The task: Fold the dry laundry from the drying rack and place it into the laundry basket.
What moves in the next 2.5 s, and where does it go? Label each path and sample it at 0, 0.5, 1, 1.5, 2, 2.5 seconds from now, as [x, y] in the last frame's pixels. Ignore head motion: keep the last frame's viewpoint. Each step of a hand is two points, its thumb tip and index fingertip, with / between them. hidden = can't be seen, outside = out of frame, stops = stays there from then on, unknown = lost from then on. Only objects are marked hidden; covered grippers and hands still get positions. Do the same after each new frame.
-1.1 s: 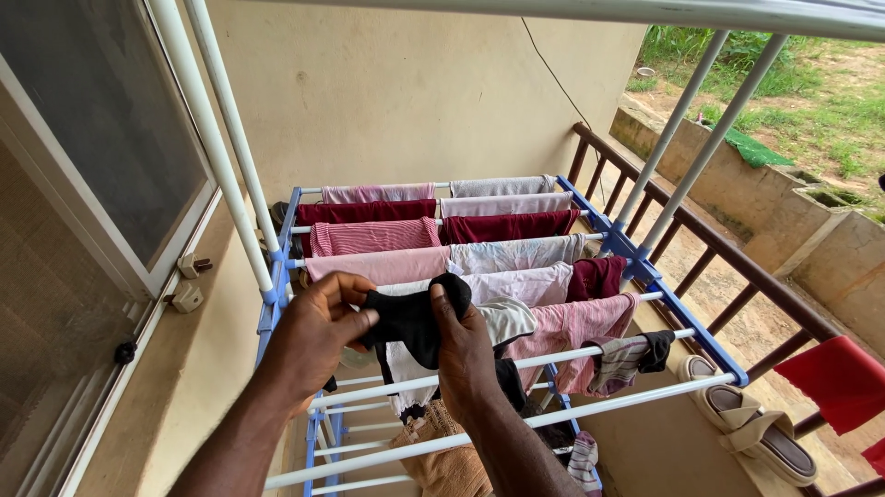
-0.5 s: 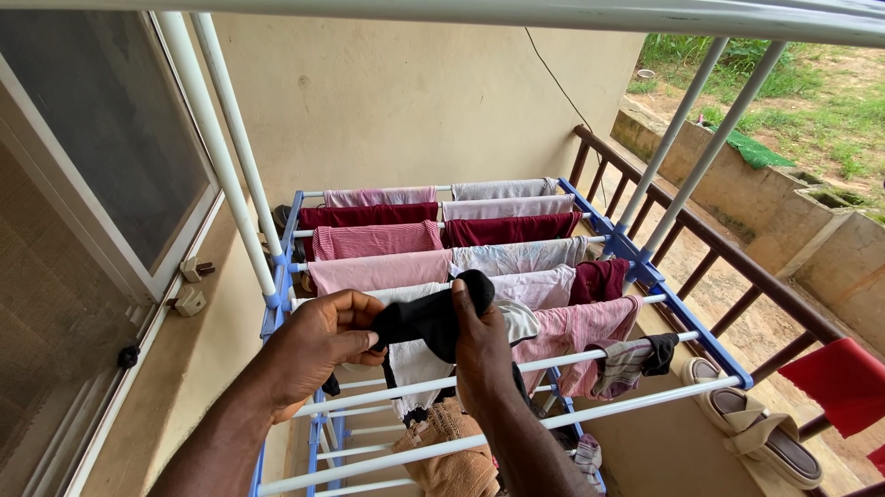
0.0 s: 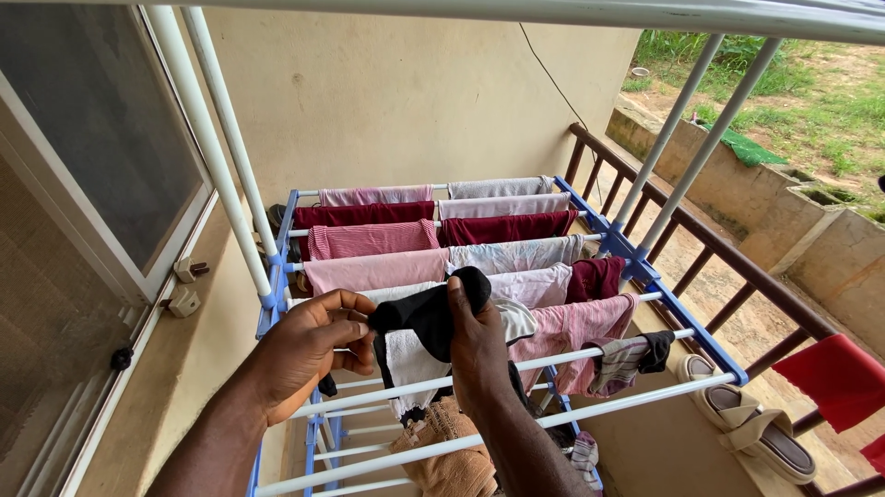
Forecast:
black sock: [429, 312] [426, 314] [414, 314] [383, 303] [385, 337] [425, 328]
left hand: [365, 323]/[375, 314] [392, 332]/[404, 325] [349, 295]/[373, 302] [307, 283]/[305, 269] [385, 311]/[386, 300] [327, 315]/[319, 302]
right hand: [457, 284]/[439, 298] [457, 286]/[434, 298] [453, 288]/[430, 301] [447, 297]/[437, 311] [403, 294]/[393, 322] [428, 305]/[425, 320]

